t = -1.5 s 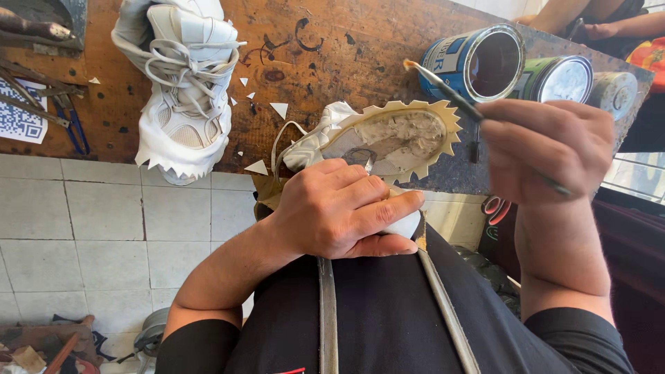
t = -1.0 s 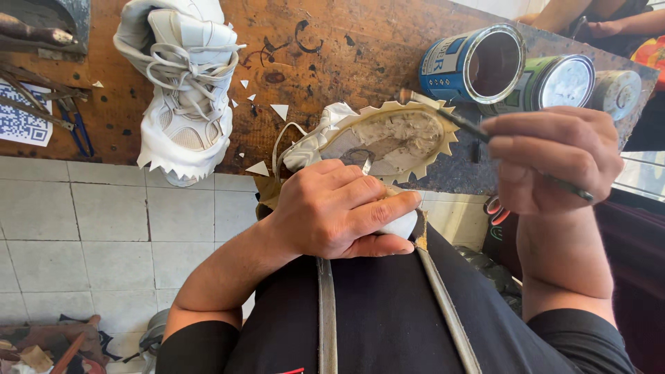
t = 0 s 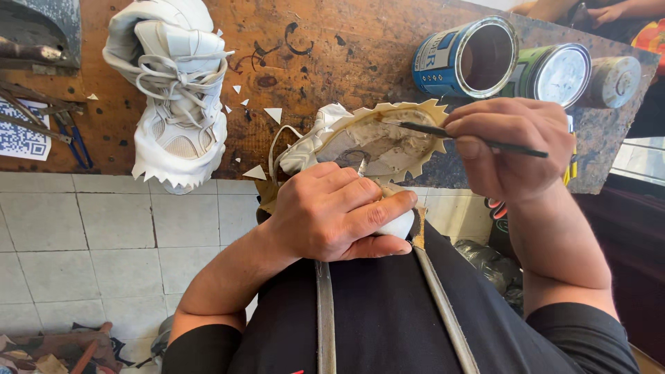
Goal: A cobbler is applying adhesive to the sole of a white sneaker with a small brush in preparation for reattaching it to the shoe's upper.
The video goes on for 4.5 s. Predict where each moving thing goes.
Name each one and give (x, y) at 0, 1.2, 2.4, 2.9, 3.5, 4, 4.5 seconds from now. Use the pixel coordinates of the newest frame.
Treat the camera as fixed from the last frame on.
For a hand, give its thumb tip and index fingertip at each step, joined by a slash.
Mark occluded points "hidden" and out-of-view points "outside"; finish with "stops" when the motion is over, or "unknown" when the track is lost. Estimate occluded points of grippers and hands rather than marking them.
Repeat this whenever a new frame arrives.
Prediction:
white sneaker with peeled-open sole: (359, 156) (390, 153) (414, 154) (412, 151) (374, 149) (347, 153) (342, 156)
thin dark-handled glue brush: (465, 137) (577, 160) (533, 64) (550, 85) (480, 166) (442, 146) (431, 128)
left hand: (408, 249)/(412, 197) (411, 247)/(419, 195) (417, 244)/(418, 196) (424, 239)/(426, 190) (431, 239)/(429, 189) (420, 246)/(421, 194) (415, 249)/(417, 197)
right hand: (472, 135)/(465, 131) (624, 167)/(582, 157) (540, 49)/(522, 68) (583, 88)/(562, 93) (497, 175)/(483, 163) (447, 154)/(439, 142) (440, 134)/(434, 129)

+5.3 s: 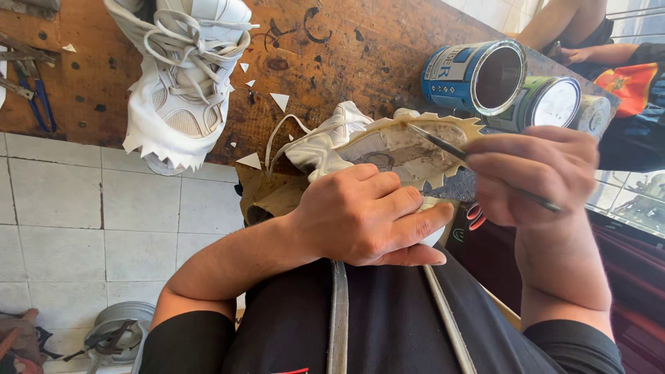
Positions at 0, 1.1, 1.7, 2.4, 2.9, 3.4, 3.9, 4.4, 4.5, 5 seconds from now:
white sneaker with peeled-open sole: (374, 158) (389, 157) (428, 160) (438, 163) (424, 155) (390, 158) (370, 160) (364, 159) stops
thin dark-handled glue brush: (478, 163) (516, 172) (570, 123) (528, 87) (514, 122) (489, 180) (441, 163) (454, 159) (441, 159) (465, 162)
left hand: (445, 262)/(448, 209) (450, 261)/(452, 207) (431, 258)/(439, 207) (438, 257)/(441, 209) (451, 256)/(459, 207) (454, 268)/(455, 217) (446, 265)/(450, 213) stops
right hand: (493, 171)/(478, 162) (521, 179)/(511, 163) (580, 122)/(573, 123) (551, 77)/(538, 97) (572, 166)/(561, 173) (502, 186)/(488, 175) (458, 174)/(443, 159) (458, 162)/(448, 154) (449, 165)/(437, 154) (476, 165)/(463, 156)

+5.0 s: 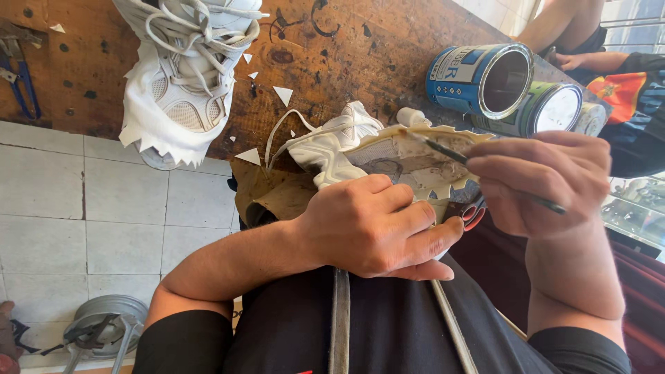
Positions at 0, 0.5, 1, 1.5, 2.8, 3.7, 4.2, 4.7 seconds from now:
white sneaker with peeled-open sole: (374, 164) (374, 165) (377, 165) (380, 165) (414, 165) (455, 167) (450, 167) (396, 159)
thin dark-handled glue brush: (481, 169) (456, 162) (451, 161) (447, 163) (582, 193) (528, 81) hidden hidden
left hand: (453, 277)/(463, 222) (453, 277)/(465, 221) (455, 278)/(463, 224) (455, 278)/(459, 224) (452, 280)/(461, 228) (470, 273)/(469, 222) (484, 269)/(493, 221) (468, 274)/(474, 232)
right hand: (493, 174)/(478, 163) (465, 172)/(451, 161) (463, 173)/(446, 161) (465, 173)/(443, 162) (609, 210)/(588, 206) (539, 68)/(548, 115) unknown

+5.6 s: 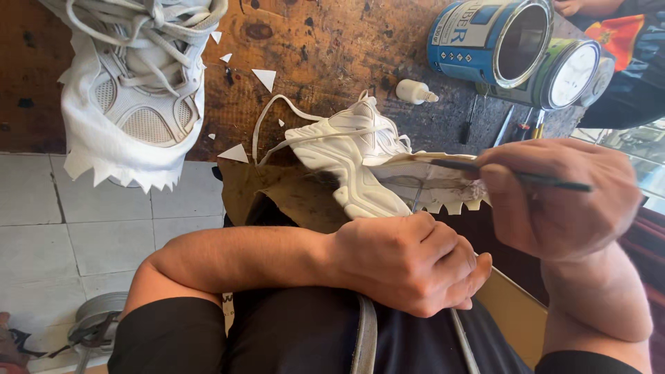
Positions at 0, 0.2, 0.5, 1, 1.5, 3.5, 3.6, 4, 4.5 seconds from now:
white sneaker with peeled-open sole: (379, 171) (379, 172) (379, 171) (378, 170) (414, 180) (427, 181) (427, 179) (399, 175) (392, 173)
thin dark-handled glue brush: (499, 172) (466, 171) (510, 164) (461, 170) (620, 155) (593, 221) (553, 237) (521, 208) (515, 196)
left hand: (480, 300)/(488, 253) (481, 299)/(488, 254) (478, 297)/(487, 253) (478, 303)/(486, 255) (478, 317)/(490, 264) (485, 316)/(496, 259) (489, 314)/(498, 259) (486, 310)/(498, 253) (481, 311)/(494, 253)
right hand: (490, 159)/(485, 157) (471, 159)/(463, 160) (505, 148)/(496, 150) (471, 157)/(459, 160) (635, 193)/(618, 184) (621, 235)/(582, 237) (611, 265)/(570, 255) (524, 209)/(517, 203) (520, 208)/(511, 195)

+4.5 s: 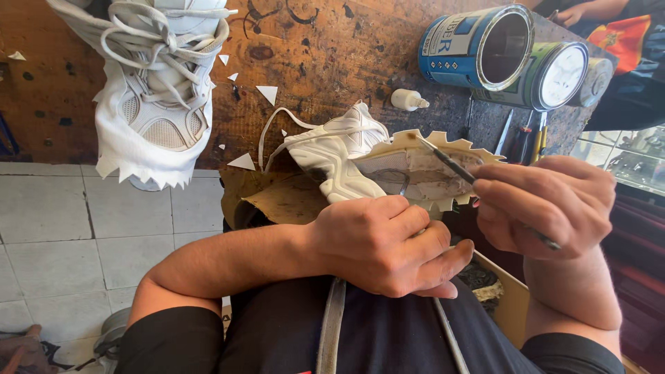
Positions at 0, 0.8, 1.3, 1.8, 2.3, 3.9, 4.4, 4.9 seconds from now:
white sneaker with peeled-open sole: (374, 172) (375, 174) (375, 174) (376, 172) (380, 174) (442, 183) (427, 169) (390, 163)
thin dark-handled glue brush: (483, 188) (481, 163) (480, 157) (478, 159) (491, 172) hidden hidden (504, 216)
left hand: (459, 297)/(469, 243) (458, 298)/(467, 245) (458, 297)/(466, 244) (459, 297)/(467, 244) (457, 299)/(468, 248) (468, 304)/(478, 259) (474, 292)/(488, 244) (472, 284)/(478, 236)
right hand: (487, 198)/(480, 187) (494, 173)/(484, 166) (496, 169)/(486, 164) (492, 167)/(482, 164) (502, 189)/(490, 177) unknown

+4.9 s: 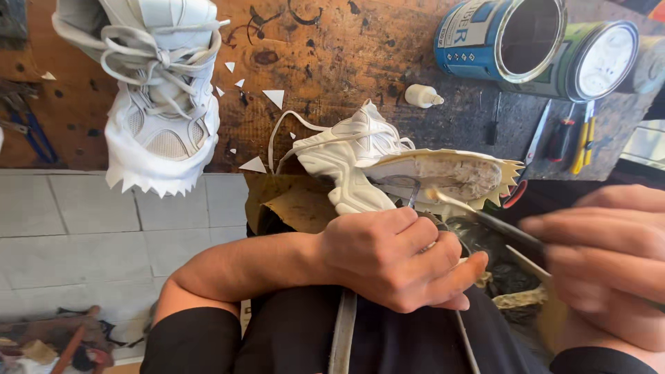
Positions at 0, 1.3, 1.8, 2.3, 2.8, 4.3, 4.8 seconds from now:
white sneaker with peeled-open sole: (387, 175) (368, 174) (366, 173) (364, 173) (362, 173) (418, 181) (415, 179)
thin dark-handled glue brush: (514, 232) (489, 177) (441, 182) (480, 178) (437, 193) hidden hidden
left hand: (469, 307)/(480, 254) (463, 298)/(469, 252) (465, 301)/(464, 254) (458, 291)/(462, 256) (460, 301)/(455, 254) (470, 318)/(483, 267) (470, 313)/(485, 263)
right hand: (563, 253)/(562, 262) (492, 177)/(481, 175) (445, 183)/(436, 181) (484, 185)/(469, 177) (437, 199)/(431, 191) unknown

